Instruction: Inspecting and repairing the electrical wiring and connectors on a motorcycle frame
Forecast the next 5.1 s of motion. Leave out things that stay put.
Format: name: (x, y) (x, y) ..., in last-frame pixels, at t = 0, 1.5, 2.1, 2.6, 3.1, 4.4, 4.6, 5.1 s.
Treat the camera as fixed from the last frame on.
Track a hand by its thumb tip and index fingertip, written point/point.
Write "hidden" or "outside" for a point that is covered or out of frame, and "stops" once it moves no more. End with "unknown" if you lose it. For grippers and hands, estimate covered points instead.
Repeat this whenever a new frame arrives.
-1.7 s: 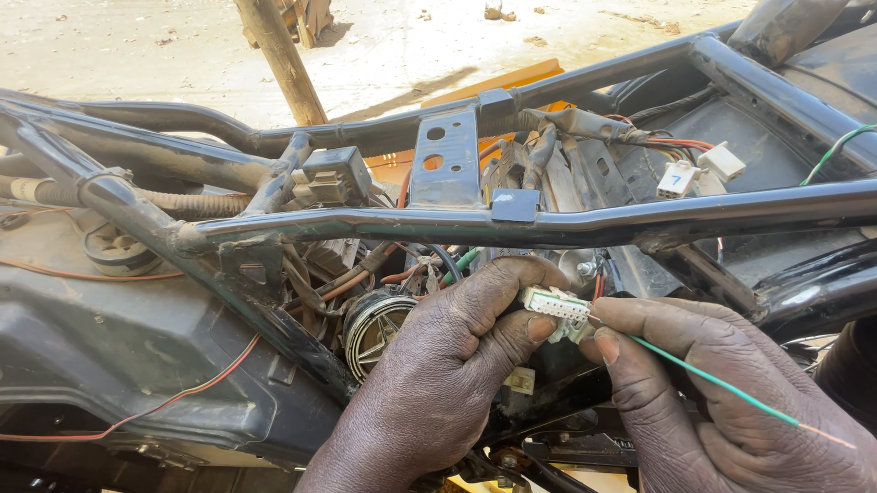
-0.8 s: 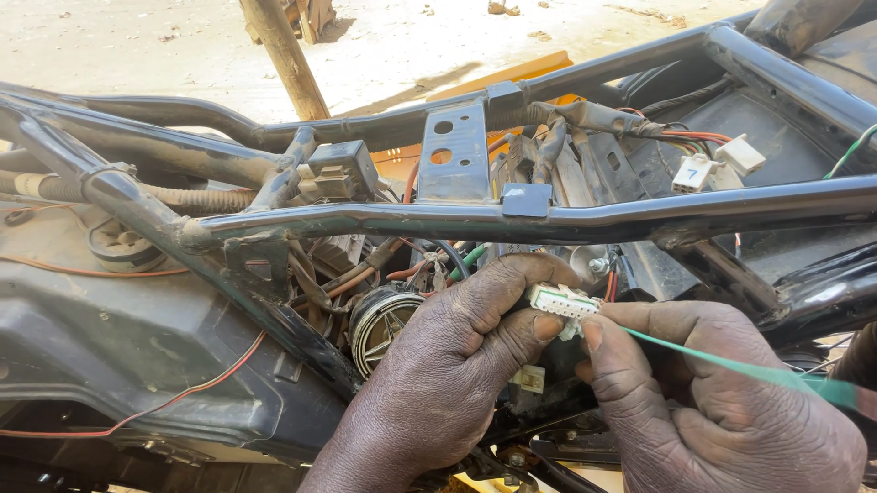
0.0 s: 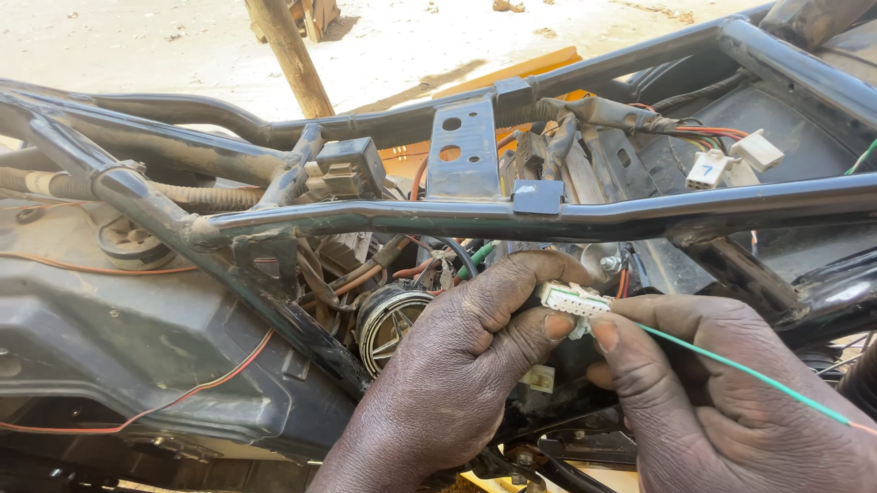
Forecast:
green wire with stripped ends: (740, 366) (751, 377) (739, 375) (736, 381) (730, 373) (728, 383) (728, 382) (719, 390)
right hand: (617, 312)/(608, 303) (649, 330)/(640, 297) (630, 327)/(624, 295) (624, 328)/(624, 292) (614, 318)/(616, 299) (614, 323)/(616, 315) (611, 320)/(614, 317) (614, 315)/(614, 315)

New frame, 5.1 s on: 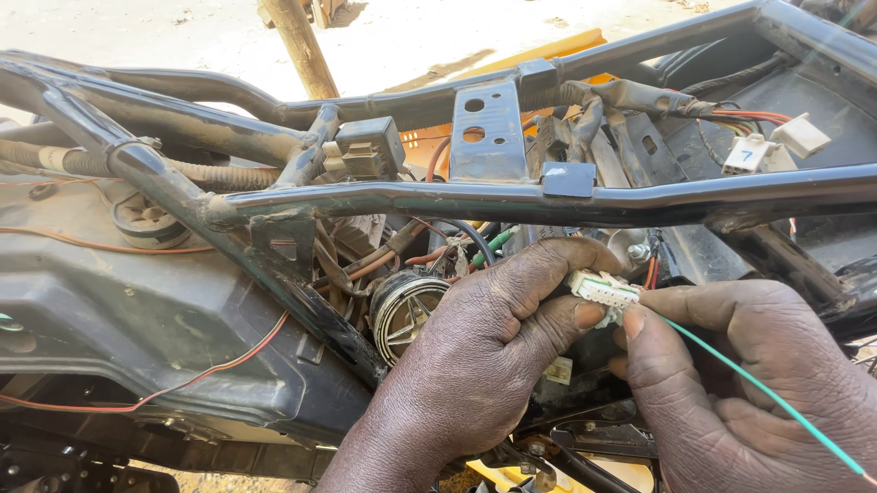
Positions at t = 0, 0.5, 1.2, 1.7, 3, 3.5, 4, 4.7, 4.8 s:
green wire with stripped ends: (754, 382) (764, 367) (771, 377) (767, 378) (755, 371) (756, 369) (752, 376) (754, 397) (751, 399)
right hand: (642, 304)/(641, 303) (644, 313)/(645, 305) (667, 328)/(656, 294) (653, 324)/(649, 290) (635, 313)/(640, 303) (635, 305)/(637, 312) (630, 308)/(634, 305) (633, 328)/(617, 295) (632, 328)/(618, 294)

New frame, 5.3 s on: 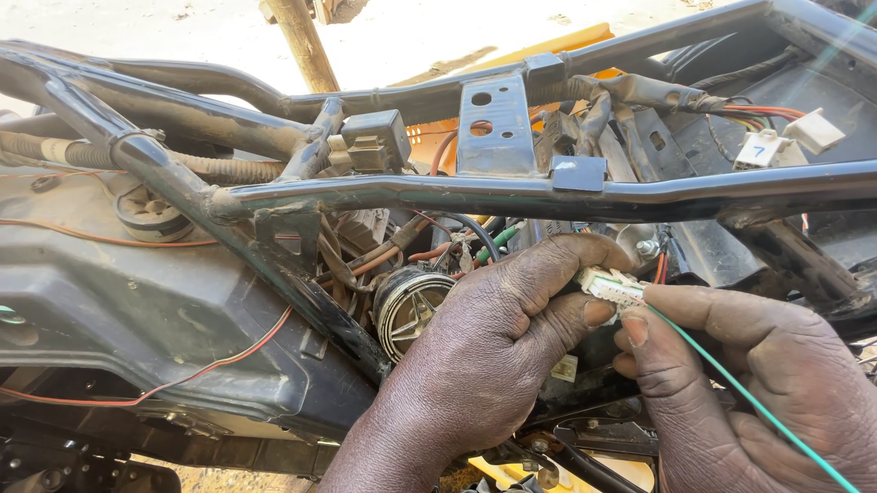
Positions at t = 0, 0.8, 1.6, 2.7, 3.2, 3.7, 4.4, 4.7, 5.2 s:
green wire with stripped ends: (745, 392) (744, 377) (752, 377) (687, 391) (750, 368) (757, 380) (760, 387) (759, 388) (755, 377)
right hand: (632, 318)/(615, 291) (627, 303)/(636, 292) (629, 314)/(613, 304) (616, 317)/(652, 279) (629, 310)/(643, 306) (634, 316)/(632, 296) (643, 329)/(628, 293) (639, 330)/(642, 287) (632, 311)/(637, 289)

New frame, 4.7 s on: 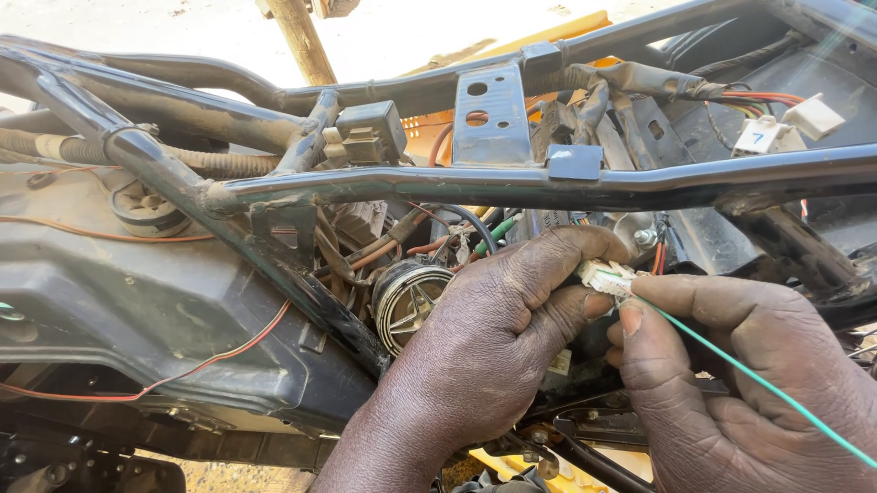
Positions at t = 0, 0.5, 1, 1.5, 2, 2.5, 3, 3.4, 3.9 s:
green wire with stripped ends: (756, 377) (753, 366) (752, 361) (737, 393) (705, 387) (749, 357) (751, 370) (721, 394) (725, 403)
right hand: (636, 320)/(639, 277) (629, 301)/(635, 279) (631, 307)/(633, 285) (622, 312)/(630, 284) (611, 317)/(657, 257) (632, 290)/(637, 298) (633, 308)/(632, 281) (615, 320)/(644, 264) (618, 319)/(643, 274)

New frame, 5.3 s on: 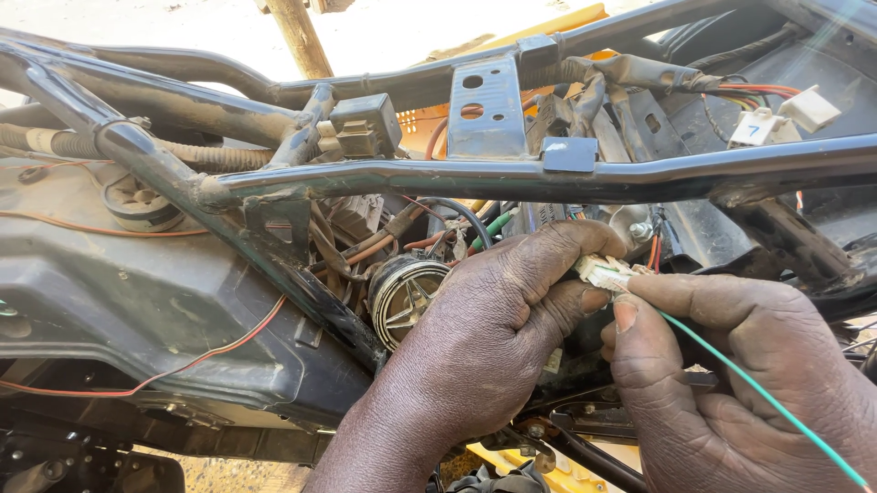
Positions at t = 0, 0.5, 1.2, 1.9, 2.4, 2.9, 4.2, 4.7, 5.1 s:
green wire with stripped ends: (747, 379) (741, 379) (744, 364) (746, 359) (742, 389) (720, 386) (730, 392) (753, 392) (748, 392)
right hand: (616, 315)/(575, 292) (615, 314)/(593, 293) (625, 284)/(630, 280) (617, 290)/(600, 307) (618, 305)/(630, 264) (609, 299)/(635, 261) (629, 292)/(642, 271) (619, 321)/(569, 308) (605, 314)/(563, 349)

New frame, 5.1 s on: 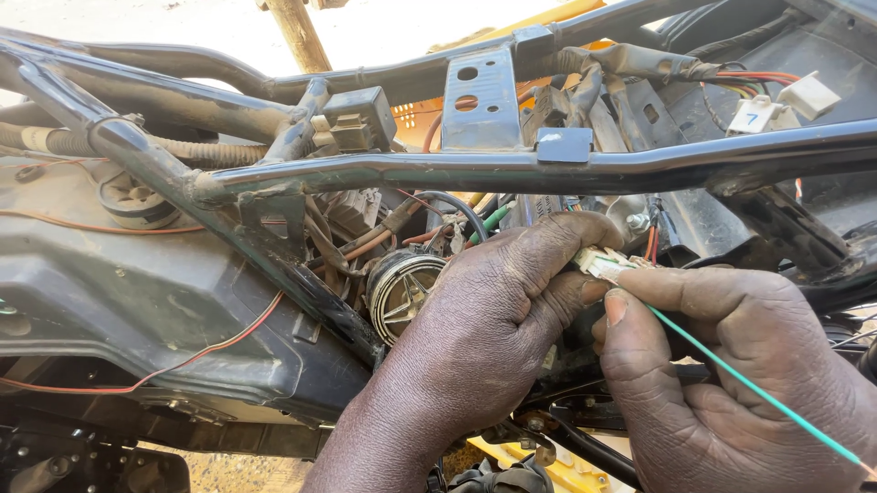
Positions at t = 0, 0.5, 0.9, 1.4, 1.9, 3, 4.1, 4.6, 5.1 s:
green wire with stripped ends: (744, 381) (744, 368) (739, 379) (743, 368) (717, 382) (734, 371) (735, 363) (726, 386) (710, 382)
right hand: (601, 305)/(559, 340) (601, 298)/(564, 355) (606, 301)/(564, 305) (596, 300)/(562, 337) (600, 309)/(609, 296) (598, 288)/(624, 284) (604, 297)/(634, 281) (610, 300)/(630, 262) (607, 297)/(626, 277)

